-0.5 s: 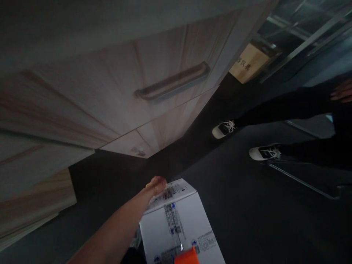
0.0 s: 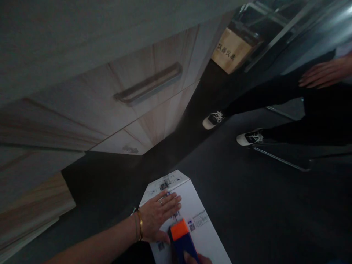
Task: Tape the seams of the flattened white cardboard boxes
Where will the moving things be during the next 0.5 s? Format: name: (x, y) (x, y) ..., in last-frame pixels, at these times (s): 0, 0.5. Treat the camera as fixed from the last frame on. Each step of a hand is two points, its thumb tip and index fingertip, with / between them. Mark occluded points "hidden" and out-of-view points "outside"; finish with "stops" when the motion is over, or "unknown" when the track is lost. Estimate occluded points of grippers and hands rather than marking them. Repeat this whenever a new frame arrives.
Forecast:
long white cardboard box: (190, 220) outside
left hand: (171, 241)/(180, 204) (167, 252)/(179, 212)

